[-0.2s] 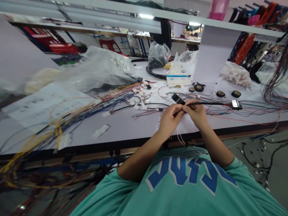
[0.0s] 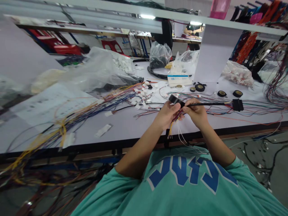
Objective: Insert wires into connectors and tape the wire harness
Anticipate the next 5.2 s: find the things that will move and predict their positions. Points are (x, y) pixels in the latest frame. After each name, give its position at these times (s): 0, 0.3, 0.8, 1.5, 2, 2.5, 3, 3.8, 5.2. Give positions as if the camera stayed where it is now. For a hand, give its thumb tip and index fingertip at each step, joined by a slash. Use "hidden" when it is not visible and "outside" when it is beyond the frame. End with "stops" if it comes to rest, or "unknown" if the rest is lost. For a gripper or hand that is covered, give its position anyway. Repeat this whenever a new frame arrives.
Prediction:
multicolored wire harness with black connector: (184, 106) (187, 107) (187, 109) (186, 109) (189, 108) (168, 93) (134, 92) (129, 99) (132, 112)
black tape roll: (175, 100) (175, 104) (188, 116) (176, 105) (182, 109) (172, 99) (144, 98) (136, 110) (136, 124)
left hand: (183, 104)/(180, 104) (185, 109)/(182, 110) (188, 115)/(182, 114) (184, 105)/(184, 111) (190, 125)/(185, 116) (172, 89)/(167, 94) (136, 94)/(136, 99) (134, 98)/(134, 103) (136, 110)/(137, 113)
right hand: (182, 107)/(186, 107) (184, 104)/(189, 107) (186, 105)/(192, 108) (184, 109)/(188, 110) (186, 106)/(191, 108) (168, 95)/(170, 96) (144, 99)/(141, 100) (134, 126)/(132, 129) (138, 117)/(142, 117)

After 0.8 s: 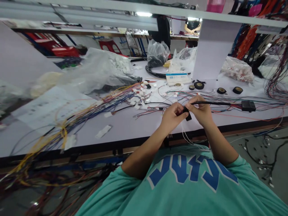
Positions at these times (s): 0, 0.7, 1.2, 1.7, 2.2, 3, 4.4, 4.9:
multicolored wire harness with black connector: (185, 107) (184, 108) (188, 106) (166, 92) (131, 92) (126, 99) (130, 112) (128, 109)
black tape roll: (187, 115) (174, 104) (180, 108) (170, 98) (141, 97) (134, 110) (134, 124) (137, 121)
left hand: (187, 113)/(181, 113) (182, 104)/(183, 109) (188, 123)/(184, 115) (169, 87)/(165, 93) (132, 94)/(134, 99) (131, 98)/(131, 103) (133, 110)/(135, 113) (135, 109)/(136, 113)
right hand: (184, 104)/(190, 107) (182, 107)/(187, 108) (184, 104)/(190, 107) (165, 94)/(168, 94) (141, 99)/(138, 100) (133, 126)/(131, 129) (137, 117)/(140, 117) (136, 132)/(136, 136)

